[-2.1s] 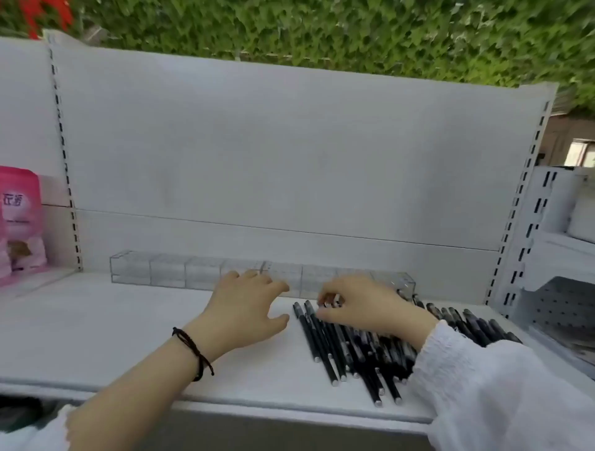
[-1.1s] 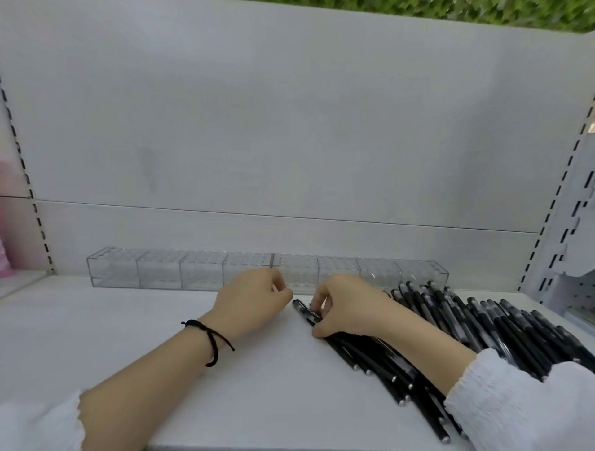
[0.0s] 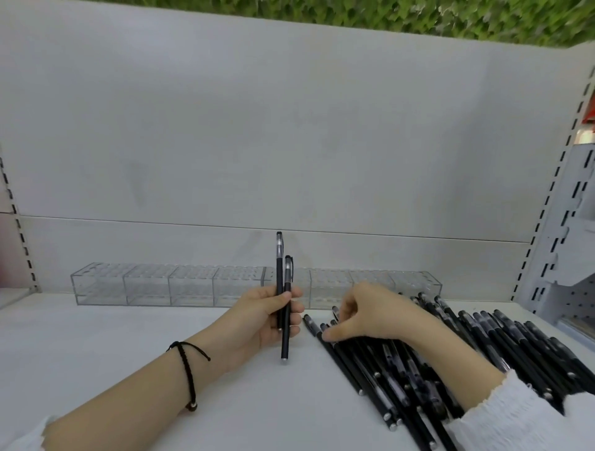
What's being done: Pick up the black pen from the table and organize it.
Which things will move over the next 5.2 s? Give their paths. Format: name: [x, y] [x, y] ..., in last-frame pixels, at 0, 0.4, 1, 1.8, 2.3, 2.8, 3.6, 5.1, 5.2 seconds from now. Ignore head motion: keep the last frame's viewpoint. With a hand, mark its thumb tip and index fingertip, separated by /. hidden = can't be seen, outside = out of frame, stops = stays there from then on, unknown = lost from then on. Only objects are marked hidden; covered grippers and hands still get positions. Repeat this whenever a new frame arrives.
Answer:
first bundle of black pens: [284, 298] [283, 302] [287, 308] [290, 308] [288, 310] [278, 307] [280, 301] [285, 292] [285, 293]
left hand: [291, 295]/[304, 296] [291, 300]/[303, 301] [297, 296]/[310, 305] [297, 291]/[307, 300] [297, 293]/[307, 301] [283, 289]/[294, 295] [289, 288]/[298, 290] [297, 276]/[303, 290] [305, 279]/[301, 294]
right hand: [319, 338]/[344, 329] [322, 333]/[325, 319] [314, 293]/[320, 297] [323, 334]/[348, 332] [315, 348]/[330, 338] [297, 363]/[320, 350] [311, 298]/[335, 305] [308, 319]/[333, 320] [305, 325]/[332, 328]

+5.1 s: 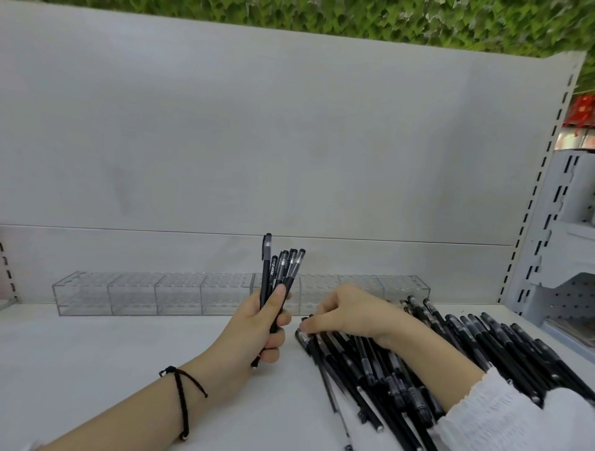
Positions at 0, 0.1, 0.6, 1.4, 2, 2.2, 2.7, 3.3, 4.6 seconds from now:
first bundle of black pens: [272, 299] [273, 301] [274, 303] [273, 307] [269, 307] [267, 305] [287, 304] [293, 306] [280, 302]
clear pen with black grip: [327, 391] [326, 388] [323, 402] stops
left hand: [285, 284]/[292, 297] [292, 286]/[290, 301] [294, 291]/[284, 306] [291, 293]/[284, 312] [288, 290]/[283, 306] [284, 290]/[281, 305] [299, 299]/[309, 298] [311, 305]/[313, 288] [298, 302]/[296, 305]
right hand: [297, 327]/[322, 327] [294, 332]/[321, 335] [309, 335]/[331, 334] [294, 328]/[327, 329] [302, 344]/[319, 333] [298, 337]/[315, 331] [300, 276]/[304, 279] [297, 279]/[310, 283] [323, 334]/[335, 328]

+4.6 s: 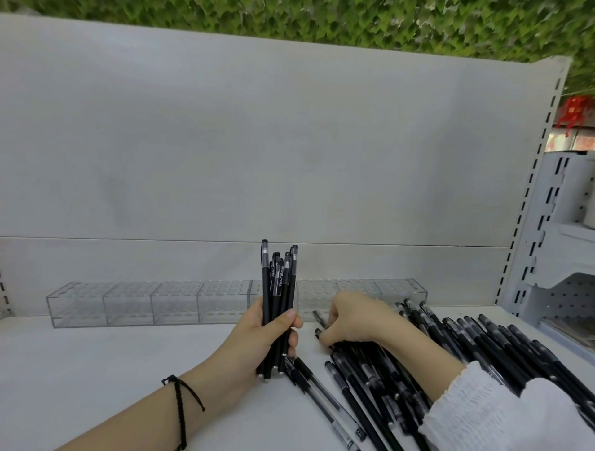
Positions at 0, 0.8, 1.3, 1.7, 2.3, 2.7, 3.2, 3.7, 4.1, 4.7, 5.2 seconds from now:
first bundle of black pens: [277, 310] [274, 315] [290, 313] [284, 317] [264, 309] [263, 309] [266, 312] [267, 316] [276, 322] [286, 325] [245, 308]
left hand: [296, 308]/[294, 312] [296, 311]/[297, 302] [309, 306]/[313, 294] [311, 315]/[304, 315] [292, 303]/[285, 308] [292, 303]/[285, 306] [291, 307]/[284, 310] [294, 310]/[286, 314] [303, 310]/[291, 331] [322, 323]/[301, 319] [281, 321]/[271, 308]
right hand: [321, 341]/[333, 334] [309, 272]/[312, 276] [295, 273]/[305, 275] [288, 282]/[305, 293] [316, 371]/[347, 350] [304, 365]/[327, 347] [302, 358]/[323, 345] [289, 330]/[310, 328] [312, 267]/[310, 272] [301, 257]/[303, 256] [262, 264]/[261, 242]

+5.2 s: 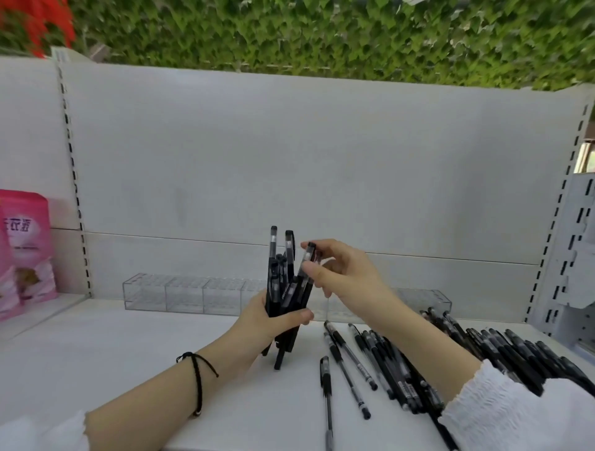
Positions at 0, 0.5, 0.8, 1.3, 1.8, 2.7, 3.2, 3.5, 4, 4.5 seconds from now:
first bundle of black pens: [286, 299] [279, 297] [283, 297] [281, 302] [285, 305] [238, 287] [146, 312] [104, 334] [114, 342] [118, 337]
left hand: [316, 313]/[307, 302] [302, 314]/[292, 308] [307, 309]/[297, 298] [306, 313]/[296, 306] [306, 314]/[298, 310] [262, 294]/[257, 293] [135, 321]/[142, 304] [83, 339]/[95, 332] [84, 334]/[76, 335] [87, 315]/[92, 312]
right hand: [303, 262]/[301, 245] [296, 273]/[296, 243] [283, 273]/[297, 226] [285, 275]/[282, 232] [292, 264]/[278, 243] [277, 308]/[276, 298] [134, 290]/[140, 310] [82, 318]/[93, 334] [92, 327]/[98, 335] [124, 311]/[137, 297]

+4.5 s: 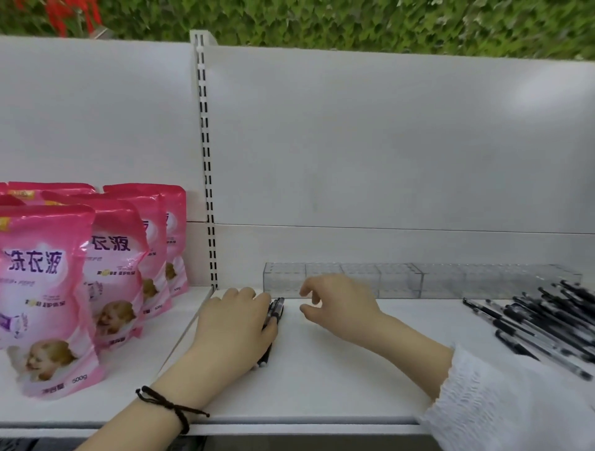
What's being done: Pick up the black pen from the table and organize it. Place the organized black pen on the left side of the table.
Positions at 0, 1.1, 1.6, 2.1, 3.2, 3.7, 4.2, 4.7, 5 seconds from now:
first bundle of black pens: [271, 325] [259, 308] stops
second bundle of black pens: hidden hidden hidden hidden [531, 342] [539, 344] [542, 289] [513, 285] [506, 282]
left hand: [276, 304]/[268, 301] [565, 281]/[543, 266] [534, 288]/[522, 278] [517, 289]/[511, 288] [491, 284]/[477, 282] [495, 284]/[492, 290] [543, 284]/[543, 284] [509, 262]/[521, 278] [502, 259]/[513, 274]
right hand: [301, 298]/[300, 285] [580, 282]/[557, 265] [553, 304]/[543, 305] [555, 313]/[540, 311] [526, 323]/[490, 298] [526, 326]/[495, 301] [528, 256]/[523, 241] [557, 318]/[552, 314] [548, 316]/[531, 314]

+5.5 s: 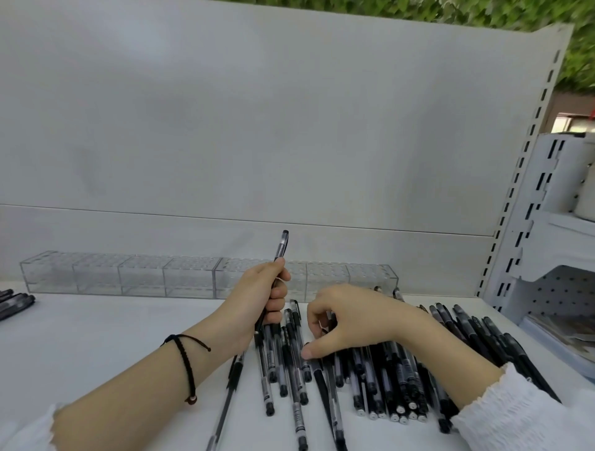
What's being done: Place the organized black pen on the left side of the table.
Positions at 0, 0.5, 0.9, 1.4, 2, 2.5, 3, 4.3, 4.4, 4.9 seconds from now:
second bundle of black pens: [271, 284] [269, 281] [270, 281] [293, 295] [276, 286] [284, 295] stops
left hand: [283, 259]/[285, 277] [281, 256]/[283, 276] [281, 256]/[285, 276] [300, 266]/[313, 286] [282, 257]/[290, 278] [294, 263]/[302, 285] [291, 257]/[290, 282] [300, 267]/[297, 282] stops
right hand: [298, 355]/[317, 338] [293, 328]/[314, 329] [291, 326]/[311, 329] [311, 253]/[316, 263] [305, 316]/[324, 310] [301, 262]/[308, 264] [317, 292]/[331, 298] [309, 299]/[323, 299] [309, 280]/[319, 283] [312, 301]/[328, 308]

